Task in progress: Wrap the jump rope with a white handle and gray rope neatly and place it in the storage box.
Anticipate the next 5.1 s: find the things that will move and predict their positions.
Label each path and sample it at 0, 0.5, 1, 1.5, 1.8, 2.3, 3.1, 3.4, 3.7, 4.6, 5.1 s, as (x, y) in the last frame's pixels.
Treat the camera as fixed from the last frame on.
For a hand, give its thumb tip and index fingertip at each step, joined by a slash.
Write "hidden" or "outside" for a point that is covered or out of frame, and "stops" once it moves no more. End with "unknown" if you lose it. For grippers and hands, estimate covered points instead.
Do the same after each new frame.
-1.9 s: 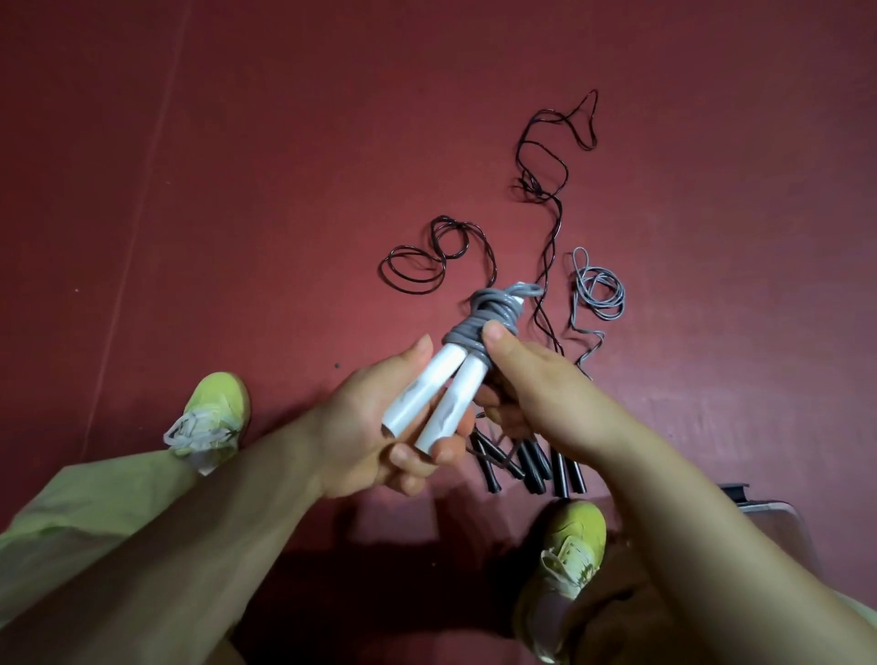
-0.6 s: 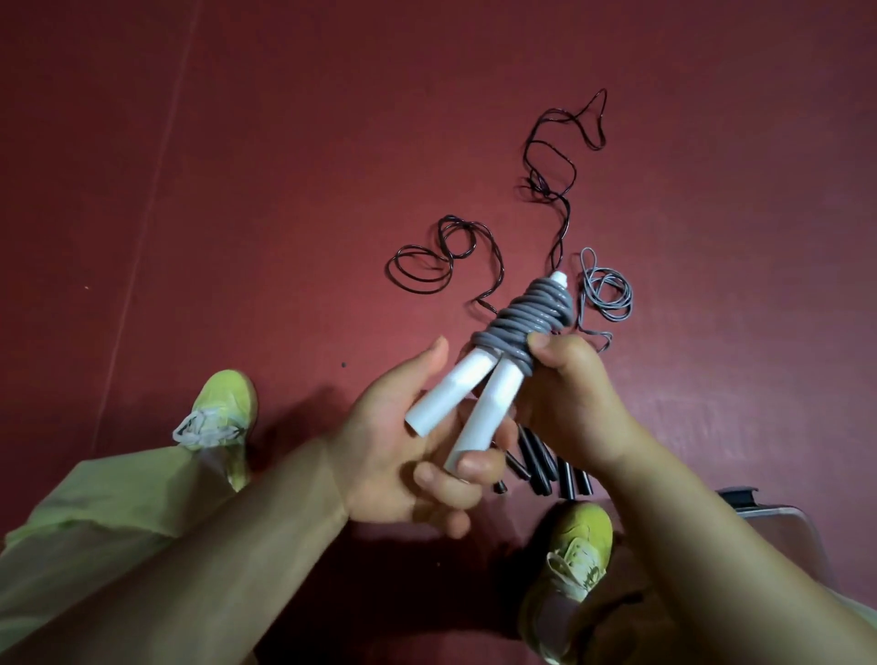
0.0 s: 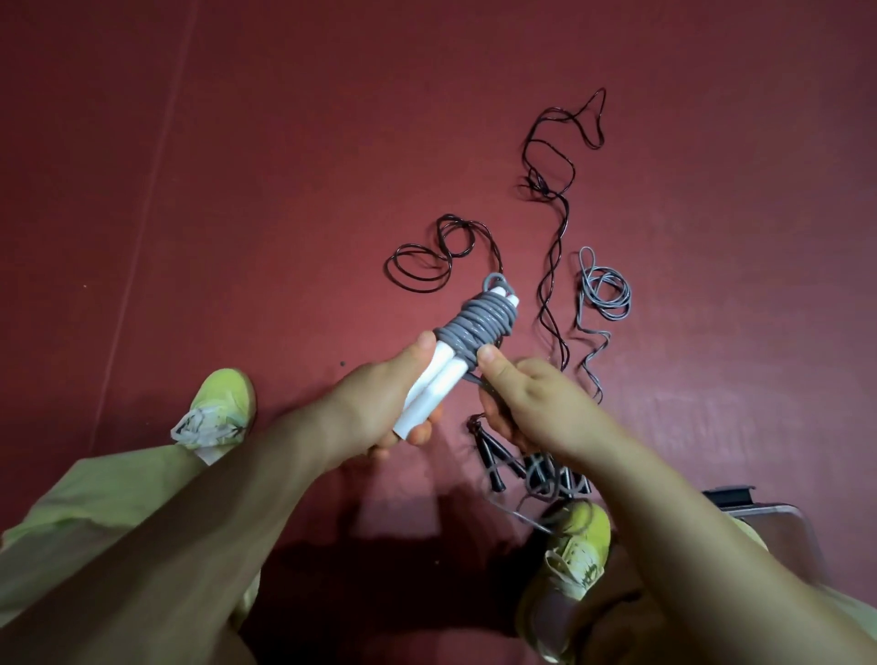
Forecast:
gray jump rope with white handles: (463, 340) (467, 364) (500, 352) (474, 352) (472, 356) (529, 341) (484, 349) (479, 367) (491, 364) (466, 371) (455, 371)
left hand: (436, 328)/(447, 408) (457, 377)/(416, 390) (472, 342)/(531, 446) (464, 346)/(478, 424) (458, 358)/(441, 408) (470, 341)/(561, 442) (471, 349)/(489, 425) (478, 379)/(452, 443) (502, 406)/(462, 427) (479, 432)/(452, 431) (451, 416)/(419, 399)
right hand: (478, 340)/(494, 423) (472, 327)/(456, 401) (507, 339)/(499, 388) (483, 335)/(473, 379) (472, 323)/(471, 387) (528, 325)/(458, 329) (489, 323)/(487, 389) (482, 333)/(482, 401) (470, 340)/(492, 384) (467, 360)/(463, 397) (466, 361)/(490, 409)

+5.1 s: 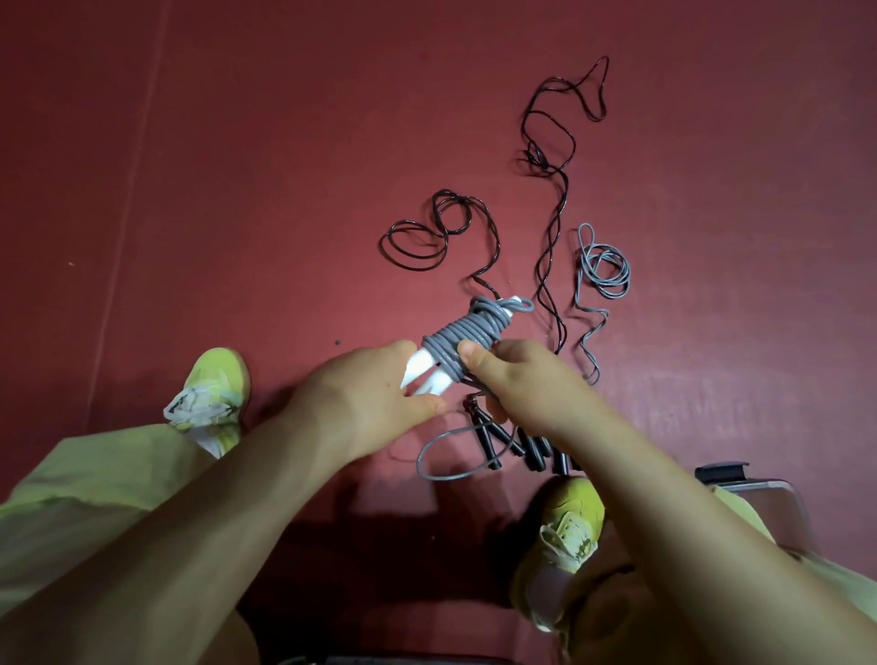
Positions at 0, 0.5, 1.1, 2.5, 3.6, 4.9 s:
gray jump rope with white handles: (449, 346) (460, 331) (475, 331) (475, 348) (473, 361) (476, 350)
left hand: (446, 391)/(413, 374) (456, 373)/(429, 377) (476, 346)/(479, 392) (478, 355)/(476, 425) (463, 321)/(522, 421) (487, 368)/(449, 384)
right hand: (460, 335)/(486, 385) (478, 313)/(480, 343) (473, 297)/(498, 347) (473, 305)/(465, 373) (484, 340)/(447, 349) (487, 328)/(512, 348)

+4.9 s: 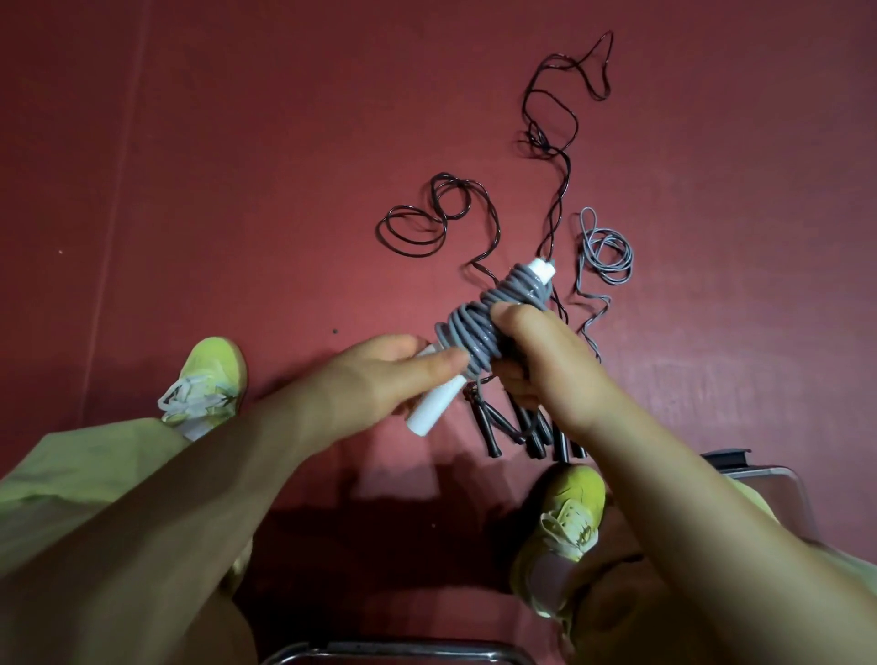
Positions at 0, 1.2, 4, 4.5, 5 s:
gray jump rope with white handles: (476, 337) (459, 348) (467, 360) (444, 367) (444, 366)
left hand: (486, 356)/(447, 373) (462, 359)/(415, 381) (478, 371)/(470, 422) (468, 403)/(428, 399) (457, 373)/(460, 358)
right hand: (487, 315)/(512, 335) (466, 301)/(463, 395) (474, 307)/(515, 369) (463, 322)/(475, 406) (455, 313)/(468, 398)

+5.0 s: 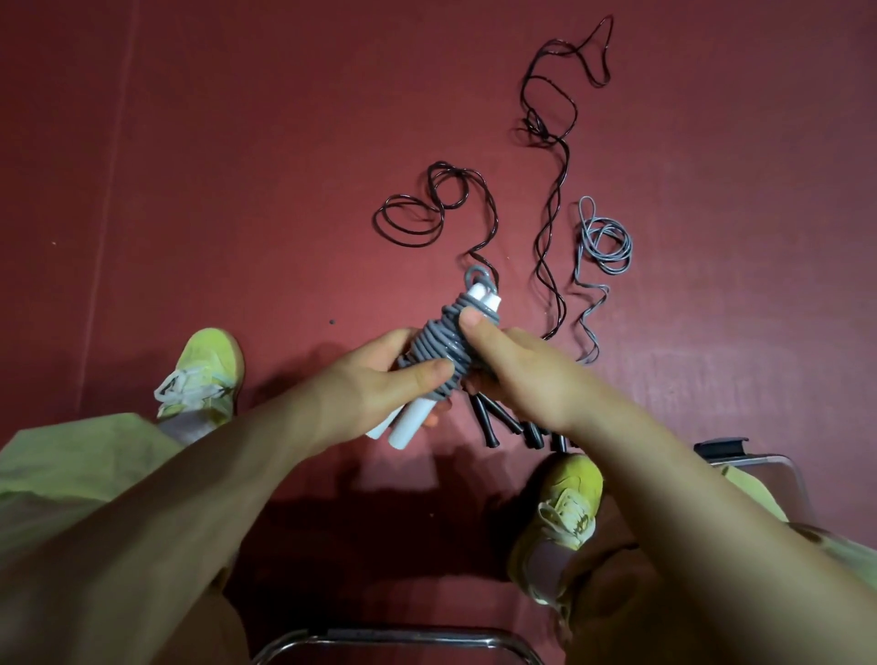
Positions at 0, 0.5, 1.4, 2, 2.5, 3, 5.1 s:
gray jump rope with white handles: (438, 354) (422, 340) (420, 337) (421, 329) (420, 350) (425, 367) hidden
left hand: (452, 360)/(456, 346) (444, 367)/(440, 342) (437, 365)/(452, 358) (415, 285)/(461, 332) (448, 353)/(444, 340) (442, 319)/(464, 321) unknown
right hand: (449, 299)/(464, 386) (492, 346)/(494, 366) (551, 248)/(545, 255) (553, 243)/(549, 268) (467, 311)/(473, 302) (495, 287)/(489, 292) unknown

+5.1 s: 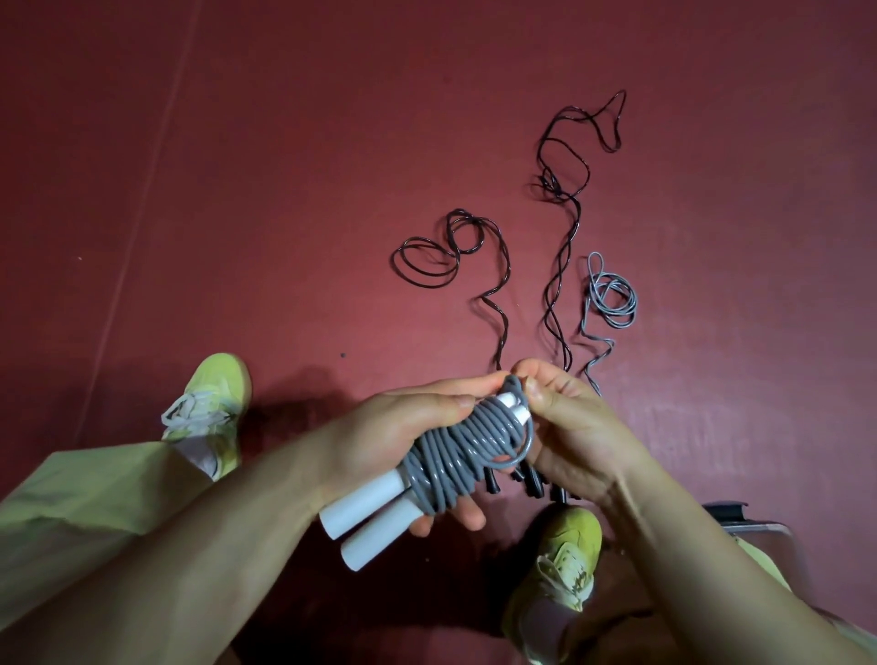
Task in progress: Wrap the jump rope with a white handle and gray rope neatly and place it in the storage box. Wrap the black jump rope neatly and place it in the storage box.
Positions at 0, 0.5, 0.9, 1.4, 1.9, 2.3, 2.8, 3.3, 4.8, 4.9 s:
gray jump rope with white handles: hidden (453, 457) (462, 455) (471, 442) (478, 464) (487, 453) (578, 397) (867, 529) (712, 563) (712, 563)

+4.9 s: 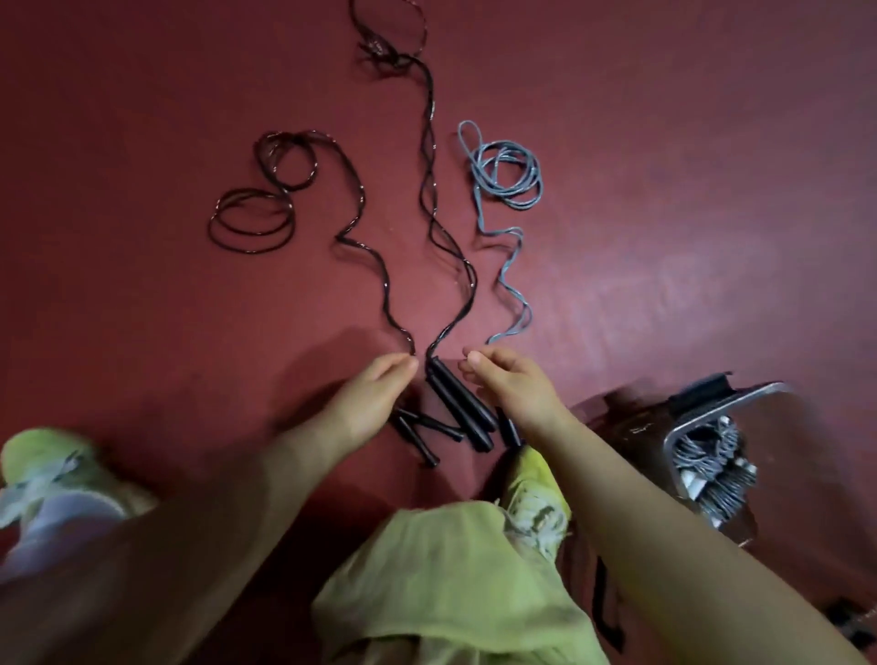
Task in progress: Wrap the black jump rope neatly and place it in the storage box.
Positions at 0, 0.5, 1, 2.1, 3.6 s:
black jump rope: (348, 236) (364, 248) (307, 310) (77, 474) (153, 558)
left hand: (412, 364)/(419, 361) (328, 400)/(343, 411) (286, 374)/(309, 411) unknown
right hand: (465, 358)/(461, 363) (370, 408)/(385, 392) (233, 286)/(240, 302) unknown

